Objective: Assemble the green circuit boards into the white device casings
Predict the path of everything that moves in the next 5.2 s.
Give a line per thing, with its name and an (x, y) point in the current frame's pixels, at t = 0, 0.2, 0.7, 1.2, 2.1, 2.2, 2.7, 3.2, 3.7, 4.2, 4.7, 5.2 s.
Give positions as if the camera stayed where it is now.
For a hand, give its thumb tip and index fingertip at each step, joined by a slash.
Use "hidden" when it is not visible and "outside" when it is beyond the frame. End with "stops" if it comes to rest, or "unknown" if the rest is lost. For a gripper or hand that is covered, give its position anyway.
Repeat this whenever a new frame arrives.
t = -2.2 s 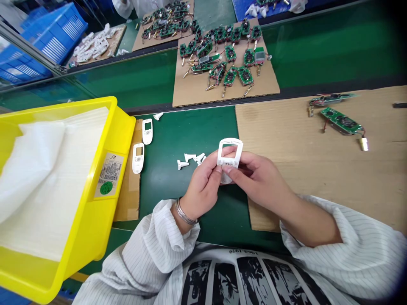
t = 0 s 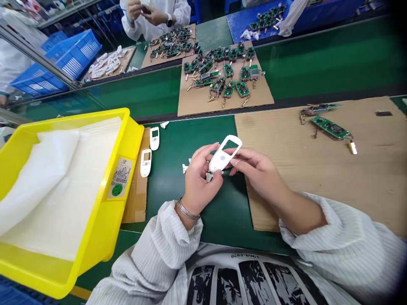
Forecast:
white device casing: (224, 155) (225, 153) (225, 154) (226, 155) (226, 154) (227, 152) (233, 146) (234, 144) (221, 133) stops
green circuit board with display: (319, 109) (319, 109) (319, 109) (319, 109) (319, 109) (319, 109) (319, 109) (319, 109) (319, 109) (312, 113) (242, 138) (211, 144)
green circuit board with display: (330, 128) (330, 128) (330, 128) (330, 128) (330, 128) (330, 128) (330, 128) (330, 128) (330, 128) (313, 120) hidden hidden
left hand: (224, 170)/(218, 146) (228, 172)/(219, 144) (231, 174)/(219, 144) (232, 175)/(219, 145) (222, 167)/(215, 148) (218, 167)/(212, 149) (209, 167)/(211, 154) (204, 164)/(205, 153) (212, 165)/(218, 162) (228, 185)/(242, 180) (200, 170)/(203, 162) (204, 152)/(205, 136)
right hand: (229, 160)/(222, 154) (230, 157)/(224, 154) (232, 155)/(226, 153) (233, 155)/(227, 154) (233, 154)/(227, 157) (234, 150)/(229, 155) (240, 141)/(235, 146) (234, 144)/(235, 146) (245, 141)/(239, 144) (298, 121)/(310, 105) (245, 141)/(240, 136) (213, 149)/(205, 144)

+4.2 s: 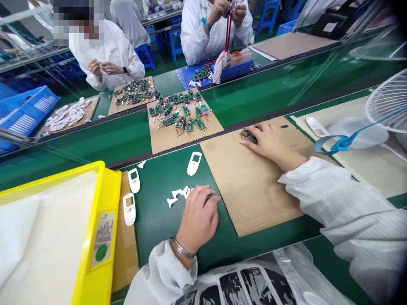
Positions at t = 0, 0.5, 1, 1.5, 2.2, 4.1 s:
green circuit board with display: (249, 134) (210, 163) (186, 178) (186, 188) (189, 191) (174, 183)
green circuit board with display: (252, 138) hidden hidden hidden hidden (201, 170)
left hand: (210, 207)/(219, 199) (184, 199)/(186, 191) (182, 186)/(180, 172) (178, 186)/(182, 179) (184, 192)/(189, 182) (170, 182)/(171, 179)
right hand: (243, 141)/(246, 128) (212, 166)/(208, 161) (188, 183)/(182, 179) (190, 190)/(190, 183) (194, 183)/(195, 182) unknown

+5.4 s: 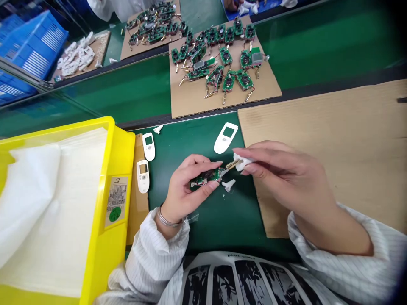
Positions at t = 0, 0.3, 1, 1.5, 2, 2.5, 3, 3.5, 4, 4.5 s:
white device casing: (226, 138) (226, 138) (226, 138) (226, 138) (226, 138) (226, 138) (226, 138) (206, 147) (210, 190) (209, 180)
green circuit board with display: (206, 177) (206, 175) (202, 171) (209, 176) (210, 181) (210, 175) (250, 129) (242, 139) (215, 181) (217, 181)
white plastic probe tip: (242, 162) (240, 166) (231, 169) (227, 171) (226, 176) (231, 170) (280, 135) (275, 138) (234, 172) (229, 177)
left hand: (218, 183)/(224, 165) (211, 179)/(216, 162) (210, 178)/(214, 174) (213, 180)/(215, 170) (217, 182)/(218, 173) (218, 189)/(210, 164) (213, 144)/(211, 139) (213, 149)/(213, 138) (209, 171)/(227, 168) (223, 184)/(225, 172)
right hand: (246, 163)/(234, 153) (241, 165)/(233, 164) (232, 169)/(230, 167) (232, 170)/(228, 172) (229, 171)/(222, 175) (227, 171)/(218, 164) (264, 138)/(263, 124) (262, 146)/(256, 132) (234, 174)/(221, 169) (234, 177)/(217, 172)

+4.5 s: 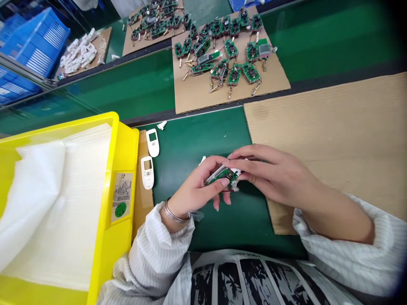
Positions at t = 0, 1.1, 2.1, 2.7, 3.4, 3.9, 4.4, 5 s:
white device casing: (216, 175) (229, 200) (216, 173) (221, 173) (223, 173) (208, 165) (212, 175) (219, 179)
green circuit board with display: (224, 176) (220, 199) (216, 171) (223, 170) (223, 170) (208, 164) (211, 168) (218, 174)
white plastic probe tip: (237, 172) (245, 204) (196, 156) (201, 157) (203, 153) (190, 150) (201, 150) (210, 154)
left hand: (230, 179)/(232, 167) (236, 209)/(237, 196) (203, 162)/(199, 164) (211, 163)/(202, 165) (216, 164)/(207, 161) (206, 158)/(192, 156) (206, 162)/(213, 150) (212, 164)/(221, 157)
right hand: (241, 173)/(224, 167) (236, 205)/(238, 204) (219, 180)/(220, 185) (222, 179)/(223, 179) (227, 172)/(225, 184) (212, 214)/(210, 200) (229, 167)/(231, 171) (222, 169)/(224, 178)

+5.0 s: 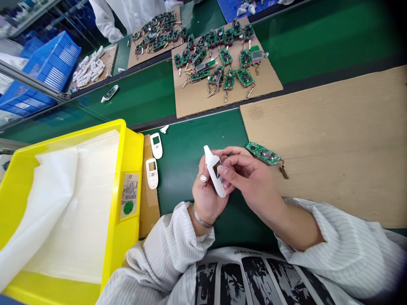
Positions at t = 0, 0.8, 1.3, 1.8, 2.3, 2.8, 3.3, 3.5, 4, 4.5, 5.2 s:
white device casing: (216, 175) (219, 180) (220, 180) (222, 180) (209, 191) (160, 125) (151, 96) (69, 121) stops
green circuit board with display: (216, 170) (219, 176) (221, 174) (223, 174) (204, 199) (156, 122) (124, 121) (110, 121) (69, 121) stops
green circuit board with display: (263, 154) (263, 154) (263, 154) (263, 154) (263, 154) (263, 154) (263, 154) (250, 153) (229, 166) (231, 171) (227, 171)
white plastic probe tip: (208, 152) (211, 156) (213, 156) (218, 153) (213, 166) (146, 104) (117, 108) (104, 110) (68, 115) stops
left hand: (210, 162)/(219, 155) (219, 168)/(224, 161) (219, 168)/(227, 159) (222, 169)/(229, 168) (203, 167)/(216, 163) (164, 116)/(160, 113) (158, 92)/(151, 91) (172, 89)/(169, 83) (219, 144)/(227, 153) (234, 167)/(241, 165) (231, 167)/(233, 157)
right hand: (219, 166)/(222, 174) (219, 170)/(223, 163) (215, 178)/(217, 162) (226, 168)/(224, 168) (231, 160)/(226, 156) (226, 165)/(222, 164) (226, 167)/(223, 171) (253, 155)/(244, 153) (257, 165)/(237, 159) (238, 155)/(233, 148) (236, 161)/(236, 162)

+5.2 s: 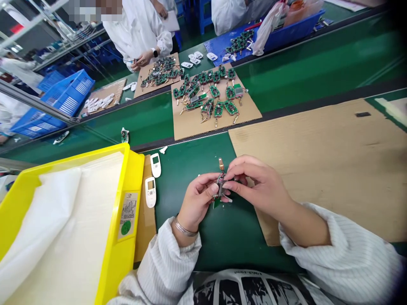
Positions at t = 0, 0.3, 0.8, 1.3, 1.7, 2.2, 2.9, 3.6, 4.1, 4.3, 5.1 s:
green circuit board with display: (219, 189) (224, 191) (222, 193) (206, 181) (195, 173) (198, 180) (209, 183) (212, 189) (213, 186) (213, 187) (214, 190)
white plastic probe tip: hidden hidden hidden (219, 184) (221, 184) (223, 185) (228, 174) (227, 176) (228, 178) (229, 180) (226, 183)
left hand: (220, 185)/(223, 176) (221, 187)/(228, 179) (218, 184)/(224, 176) (200, 175)/(207, 167) (193, 172)/(190, 167) (190, 173)/(197, 163) (214, 185)/(214, 172) (217, 189)/(219, 179) (217, 189)/(218, 178) (219, 188)/(218, 179) (221, 191)/(218, 180)
right hand: (224, 180)/(224, 181) (232, 179)/(232, 188) (224, 184)/(219, 179) (266, 158)/(261, 167) (192, 212)/(195, 211) (225, 183)/(221, 182) (229, 174)/(222, 172) (226, 178)/(222, 174) (228, 176)/(223, 174) (228, 180)/(222, 178) (226, 180)/(218, 182)

